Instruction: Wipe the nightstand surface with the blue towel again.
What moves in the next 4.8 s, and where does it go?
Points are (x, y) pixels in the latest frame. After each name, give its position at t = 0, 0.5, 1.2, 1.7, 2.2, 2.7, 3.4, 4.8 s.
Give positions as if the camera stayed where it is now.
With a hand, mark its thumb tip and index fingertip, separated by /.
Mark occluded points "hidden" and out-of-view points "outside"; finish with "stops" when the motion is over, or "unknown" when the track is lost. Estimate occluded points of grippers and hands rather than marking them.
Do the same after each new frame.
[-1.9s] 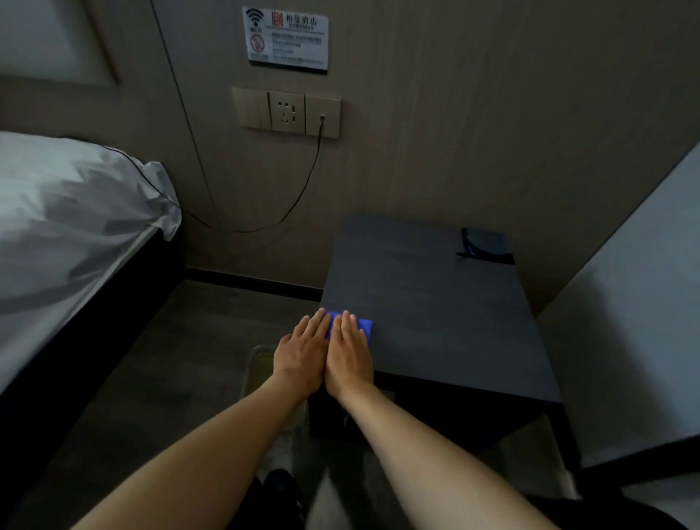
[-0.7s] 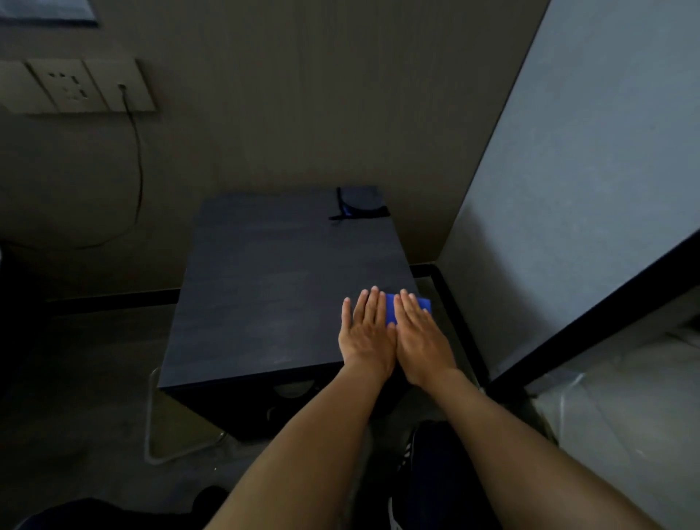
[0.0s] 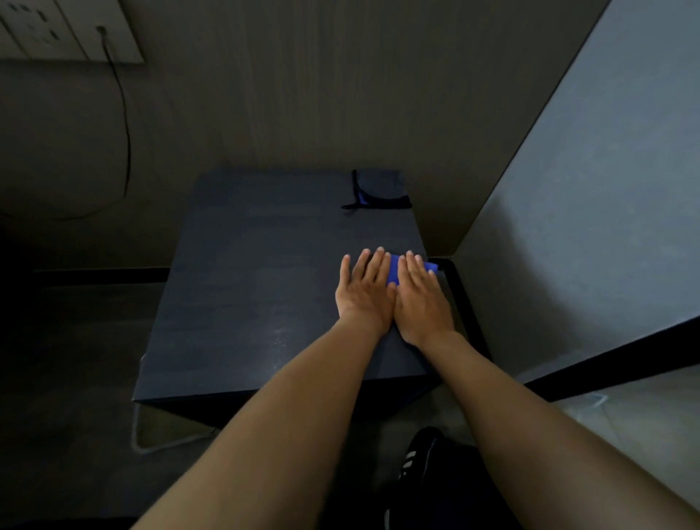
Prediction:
blue and gray towel with black trim: (400, 274) (284, 270) (185, 273) (199, 232) (287, 221) (384, 234) (399, 221) (319, 189)
left hand: (392, 283)/(384, 249) (273, 281)/(264, 248) (176, 285)/(165, 257) (190, 241)/(180, 215) (278, 231)/(270, 204) (376, 243)/(368, 213) (394, 227)/(387, 199) (308, 219)/(301, 174)
right hand: (397, 284)/(405, 255) (280, 279)/(291, 249) (176, 282)/(191, 251) (191, 239)/(205, 214) (280, 228)/(290, 205) (381, 242)/(389, 220) (399, 228)/(410, 207) (320, 200)/(328, 175)

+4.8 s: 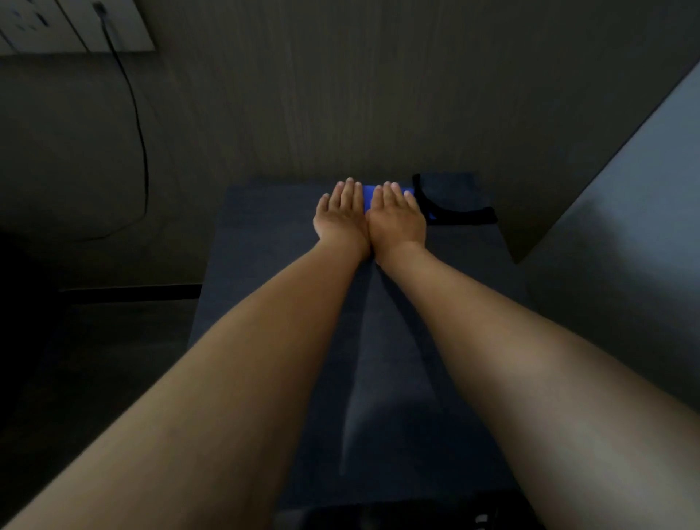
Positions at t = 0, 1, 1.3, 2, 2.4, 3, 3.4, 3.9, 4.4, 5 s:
blue and gray towel with black trim: (374, 201) (273, 192) (255, 189) (224, 304) (205, 407) (300, 440) (312, 372) (310, 245) (324, 186) (361, 192)
left hand: (361, 240)/(350, 183) (262, 207)/(248, 174) (245, 198)/(231, 174) (211, 320)/(192, 283) (192, 433)/(169, 379) (291, 469)/(264, 406) (305, 393)/(280, 340) (301, 254)/(284, 222) (317, 194)/(301, 169) (356, 202)/(339, 176)
right hand: (376, 215)/(384, 183) (269, 199)/(283, 173) (250, 194)/(263, 171) (220, 318)/(237, 277) (200, 431)/(223, 372) (303, 460)/(322, 397) (313, 388)/(326, 337) (308, 256)/(321, 224) (323, 192)/(332, 169) (361, 201)/(372, 177)

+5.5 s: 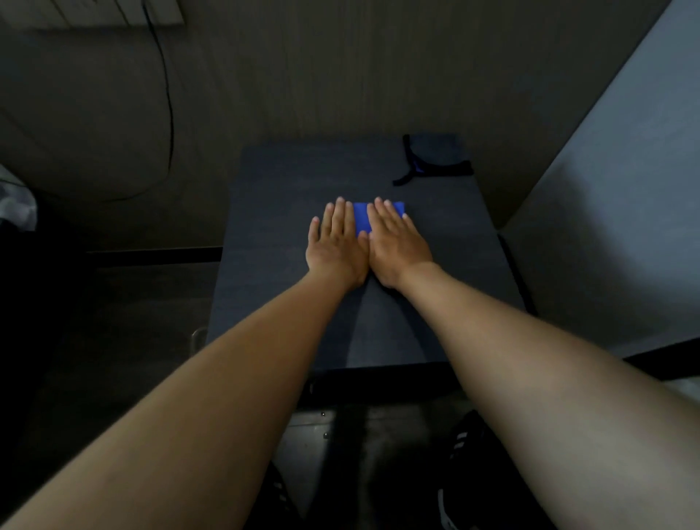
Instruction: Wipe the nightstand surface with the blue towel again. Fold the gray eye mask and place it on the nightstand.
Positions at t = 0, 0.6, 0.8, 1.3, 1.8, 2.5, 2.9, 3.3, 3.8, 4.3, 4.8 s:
blue and gray towel with black trim: (366, 219) (385, 316) (406, 320) (486, 303) (469, 238) (446, 190) (454, 250) (464, 313) (444, 357) (441, 386) (405, 343)
left hand: (360, 232)/(343, 203) (382, 333)/(359, 292) (402, 336)/(378, 294) (483, 322)/(459, 279) (464, 251)/(444, 217) (441, 198)/(423, 170) (451, 261)/(429, 226) (458, 332)/(448, 287) (429, 388)/(430, 323) (423, 330)/(406, 359) (347, 289)/(355, 293)
right hand: (366, 230)/(376, 203) (386, 332)/(396, 290) (407, 337)/(414, 294) (489, 318)/(493, 280) (470, 250)/(476, 219) (448, 197)/(456, 173) (457, 262)/(465, 230) (455, 329)/(464, 287) (450, 403)/(444, 318) (431, 339)/(436, 343) (458, 284)/(449, 291)

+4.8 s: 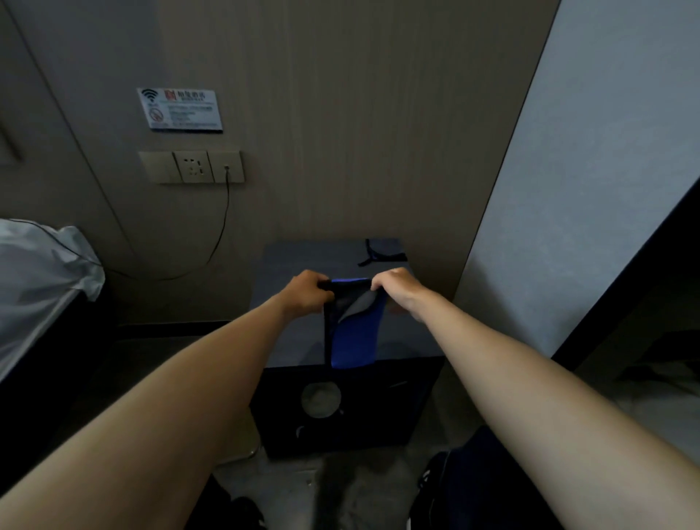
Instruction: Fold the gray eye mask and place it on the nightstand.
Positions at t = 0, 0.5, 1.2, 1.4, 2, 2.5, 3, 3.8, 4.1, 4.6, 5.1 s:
blue and gray towel with black trim: (354, 322) (353, 316) (351, 291) (354, 284) (347, 301) (346, 305) (339, 330) (358, 305) stops
left hand: (327, 298)/(331, 302) (343, 295)/(327, 296) (337, 337)/(337, 326) (342, 304)/(346, 297) (304, 289)/(292, 276) (299, 298)/(294, 296) (346, 299)/(345, 292) (321, 269)/(333, 296) (346, 286)/(341, 275) (334, 291)/(329, 287) (333, 282)/(327, 288)
right hand: (374, 288)/(371, 293) (371, 285)/(378, 288) (376, 252)/(380, 264) (381, 251)/(390, 262) (388, 279)/(396, 271) (394, 294)/(389, 290) (363, 330)/(350, 308) (352, 284)/(360, 279) (360, 274)/(373, 274) (371, 282)/(371, 274) (369, 270)/(367, 280)

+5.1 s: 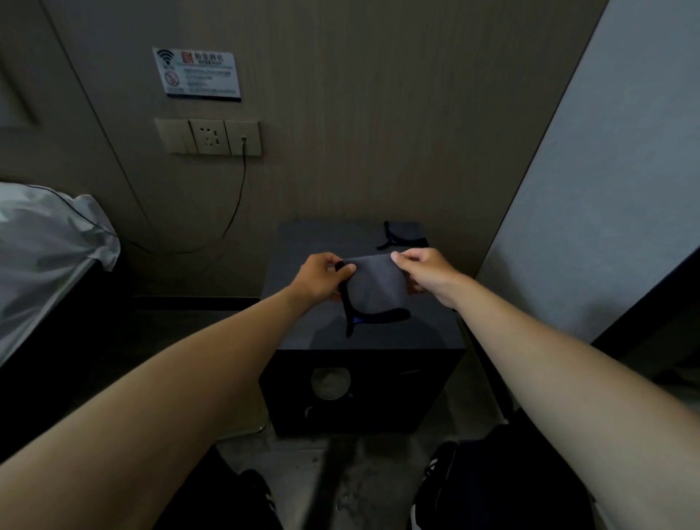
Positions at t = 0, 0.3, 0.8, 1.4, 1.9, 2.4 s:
blue and gray towel with black trim: (375, 288) (384, 282) (406, 276) (411, 258) (407, 255) (408, 251)
left hand: (352, 266)/(345, 272) (361, 271)/(354, 267) (388, 263)/(379, 261) (394, 249)/(382, 244) (407, 260)/(399, 247) (409, 251)/(404, 240)
right hand: (392, 255)/(389, 265) (398, 262)/(404, 258) (421, 258)/(423, 255) (426, 247)/(427, 245) (412, 257)/(416, 246) (413, 249)/(415, 237)

